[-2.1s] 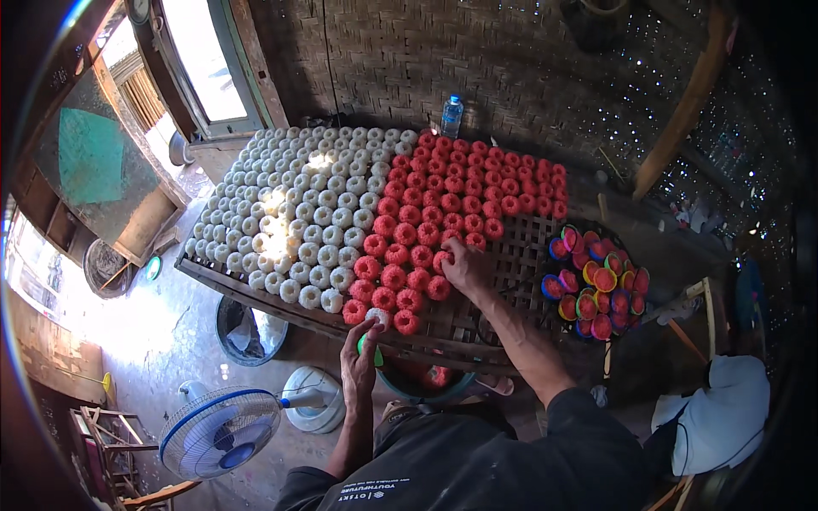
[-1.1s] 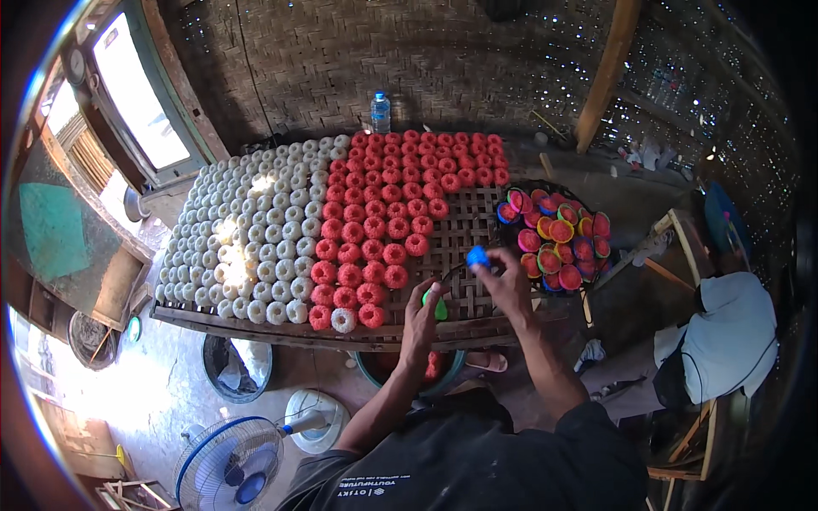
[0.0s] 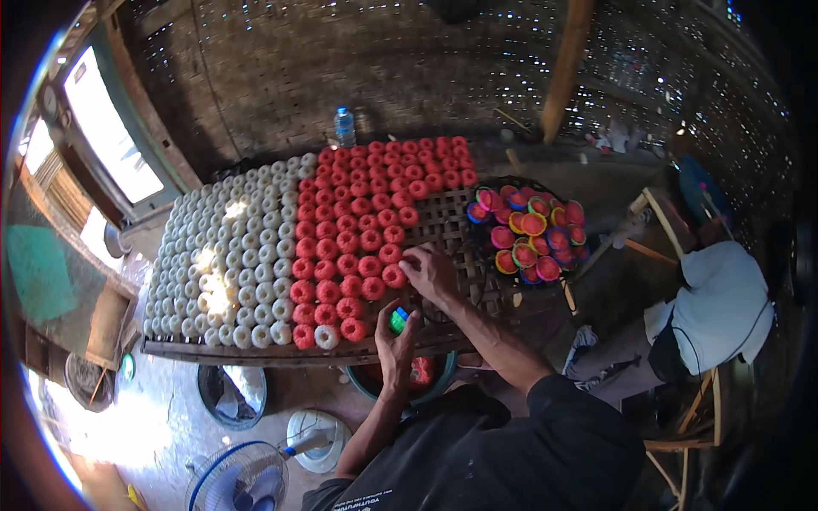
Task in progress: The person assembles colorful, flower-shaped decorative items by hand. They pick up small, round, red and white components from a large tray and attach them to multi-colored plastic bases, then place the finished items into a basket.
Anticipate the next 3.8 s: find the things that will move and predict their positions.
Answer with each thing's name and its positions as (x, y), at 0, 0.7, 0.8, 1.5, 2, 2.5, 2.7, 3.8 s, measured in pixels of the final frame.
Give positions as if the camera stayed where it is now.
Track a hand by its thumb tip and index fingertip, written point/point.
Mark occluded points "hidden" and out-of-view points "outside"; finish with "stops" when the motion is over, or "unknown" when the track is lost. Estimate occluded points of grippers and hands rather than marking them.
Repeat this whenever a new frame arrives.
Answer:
stack of green, blue and yellow plastic molds: (399, 319) (412, 309) (403, 313) (365, 350) (351, 362) (382, 342) (385, 344) (394, 337)
red flower-shaped cake: hidden hidden (413, 300) (386, 315) (373, 308) stops
left hand: (415, 312)/(400, 300) (409, 297)/(413, 291) (400, 299)/(408, 293) (384, 343)/(368, 330) (367, 350)/(351, 337) (401, 337)/(387, 323) (403, 339)/(388, 324) (413, 338)/(397, 326)
right hand: (407, 263)/(412, 252) (451, 262)/(452, 253) (421, 300)/(418, 287) (387, 319)/(387, 304) (415, 278)/(423, 267) (526, 253)/(527, 241) (523, 252)/(523, 241) (423, 342)/(418, 328)

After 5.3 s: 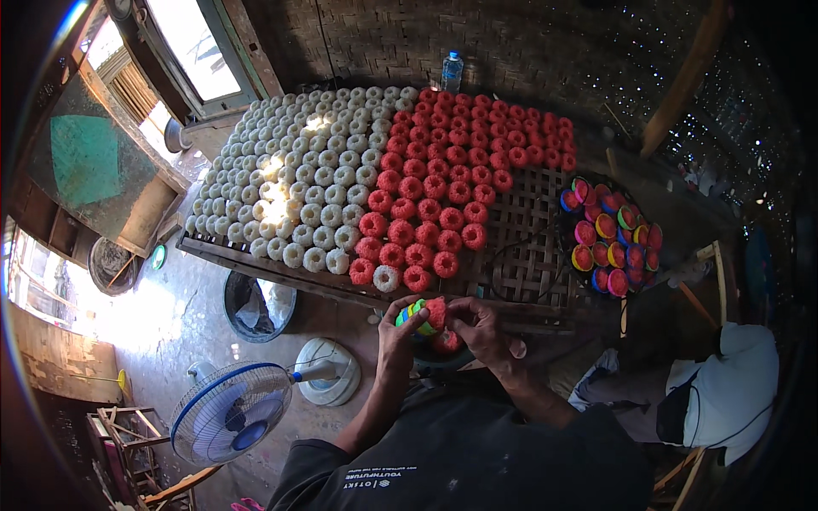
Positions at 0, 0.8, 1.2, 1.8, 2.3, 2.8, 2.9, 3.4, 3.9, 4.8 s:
stack of green, blue and yellow plastic molds: (413, 317) (392, 318) (389, 318) (529, 304) (672, 311) hidden hidden hidden hidden hidden
stack of yellow, pink, green and blue plastic molds: hidden hidden hidden hidden hidden hidden hidden hidden (536, 239) (493, 237)
red flower-shaped cake: (435, 312) (440, 286) stops
left hand: (427, 311)/(419, 298) (417, 311)/(382, 296) (411, 313)/(376, 296) (543, 329)/(534, 272) (566, 308)/(555, 274) (559, 287)/(548, 268) (558, 280)/(552, 270) (551, 283)/(549, 279) (550, 233)/(537, 226) (501, 226)/(497, 227)
right hand: (447, 319)/(447, 308) (451, 281)/(455, 270) (446, 287)/(448, 276) (542, 292)/(522, 288) (687, 309)/(681, 299) (730, 232)/(727, 230) (696, 240)/(696, 232) (591, 235)/(594, 223) (550, 244)/(543, 238) (511, 170)/(518, 165)

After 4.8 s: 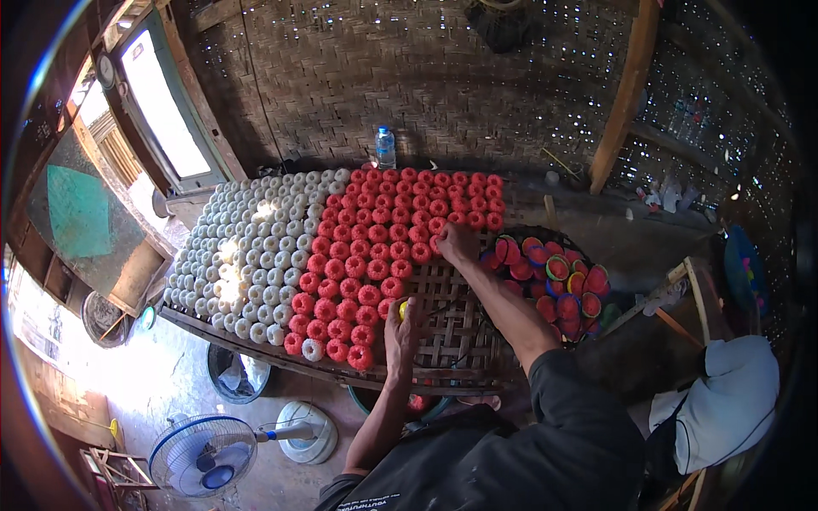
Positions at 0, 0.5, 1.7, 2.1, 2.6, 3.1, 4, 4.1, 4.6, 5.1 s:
stack of yellow, pink, green and blue plastic molds: (405, 309) (414, 304) (438, 302) (425, 303) (434, 318) (433, 315) (438, 293) (439, 292) (432, 286) (428, 300)
red flower-shaped cake: hidden (501, 249) (455, 310) (451, 303) (458, 236) stops
red flower-shaped cake: hidden hidden hidden hidden hidden (510, 251) (462, 292) (462, 291) (457, 286) (478, 233)
left hand: (408, 299)/(412, 299) (417, 294)/(420, 293) (444, 293)/(447, 289) (437, 293)/(429, 285) (438, 309)/(435, 302) (439, 306)/(435, 299) (450, 284)/(446, 278) (451, 286)/(441, 278) (450, 284)/(431, 271) (447, 296)/(430, 286)
right hand: (437, 239)/(444, 233) (499, 254)/(500, 227) (455, 315)/(454, 298) (457, 294)/(454, 291) (455, 232)/(465, 227) (513, 255)/(504, 231) (458, 295)/(458, 284) (458, 290)/(458, 284) (456, 279)/(448, 281) (476, 229)/(482, 221)

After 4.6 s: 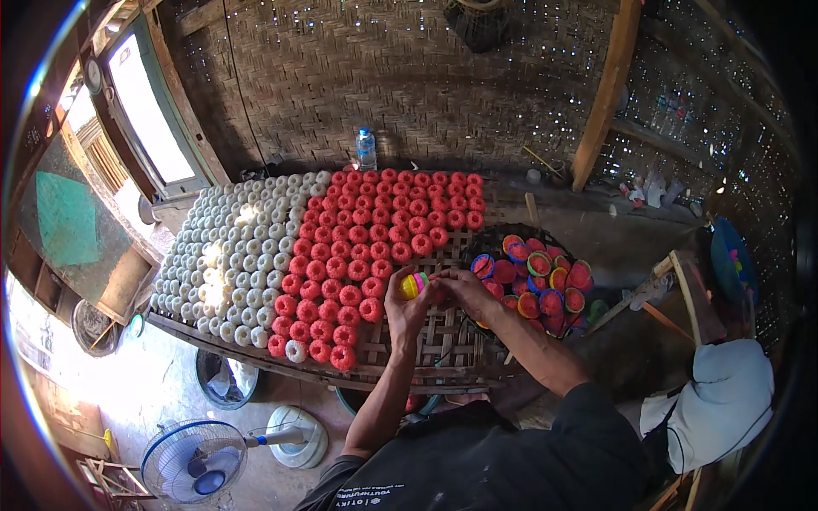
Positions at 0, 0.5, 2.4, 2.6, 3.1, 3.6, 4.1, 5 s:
stack of yellow, pink, green and blue plastic molds: (414, 285) (410, 298) (389, 307) (382, 312) (397, 330) (414, 325) (406, 323) (393, 345)
red flower-shaped cake: (436, 282) (460, 231) stops
red flower-shaped cake: hidden hidden (414, 300) (408, 273) stops
left hand: (432, 282)/(413, 269) (429, 294)/(412, 285) (407, 302)/(393, 293) (400, 305)/(387, 299) (409, 322)/(399, 314) (422, 315)/(418, 310) (413, 316)/(413, 308) (411, 343)/(393, 330)
right hand: (438, 277)/(431, 280) (459, 228)/(465, 220) (424, 294)/(419, 292) (410, 270)/(417, 264) (481, 265)/(484, 240) (489, 274)/(499, 236) (423, 327)/(425, 312) (395, 286)/(402, 278)

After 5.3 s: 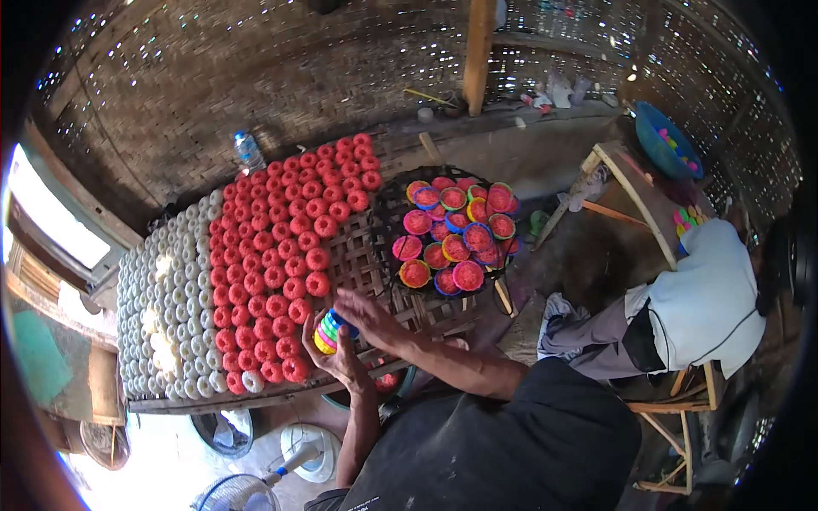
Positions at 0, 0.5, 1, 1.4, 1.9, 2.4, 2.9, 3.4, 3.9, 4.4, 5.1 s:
stack of yellow, pink, green and blue plastic molds: (332, 331) (485, 286) (685, 121) hidden hidden hidden hidden hidden hidden hidden hidden
stack of green and blue plastic molds: hidden hidden hidden hidden (500, 197) (474, 186) (441, 181) (420, 196) (376, 251) (324, 288) (345, 279)
left hand: (344, 325)/(316, 316) (422, 317)/(389, 281) (416, 316)/(390, 287) (400, 309)/(375, 288) (400, 310)/(376, 294) (440, 261)/(415, 234) (430, 221)/(409, 204) (400, 229)/(390, 220) (356, 252)/(366, 237) (335, 283)/(321, 277) (324, 279)/(338, 266)
right hand: (338, 304)/(336, 299) (507, 267)/(477, 271) (691, 129)/(672, 122) (511, 214)/(504, 179) (499, 211)/(495, 181) (476, 205)/(472, 174) (447, 197)/(433, 169) (429, 215)/(411, 185) (385, 267)/(366, 233) (345, 274)/(347, 261) (334, 267)/(333, 252)

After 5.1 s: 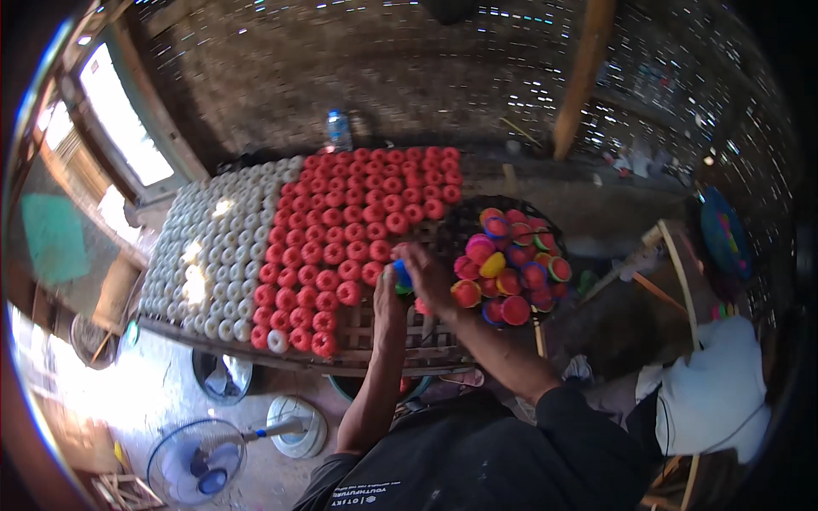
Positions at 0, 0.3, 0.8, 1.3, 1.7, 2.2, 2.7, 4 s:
stack of green and blue plastic molds: (403, 276) (467, 284) (736, 215) hidden hidden hidden hidden hidden
stack of yellow and pink plastic molds: (492, 264) (492, 264) (484, 260) (458, 263) (421, 261) (379, 279) (395, 291) (397, 302)
left hand: (384, 269)/(399, 262) (432, 270)/(454, 267) (492, 271)/(490, 242) (448, 266)/(461, 245) (413, 269)/(417, 248) (364, 276)/(383, 265) (379, 274)/(392, 271) (398, 294)/(398, 283)
right hand: (397, 261)/(400, 248) (458, 292)/(474, 255) (718, 210)/(719, 216) (512, 265)/(509, 239) (464, 262)/(452, 244) (401, 265)/(408, 235) (437, 277)/(436, 240) (418, 307)/(419, 284)

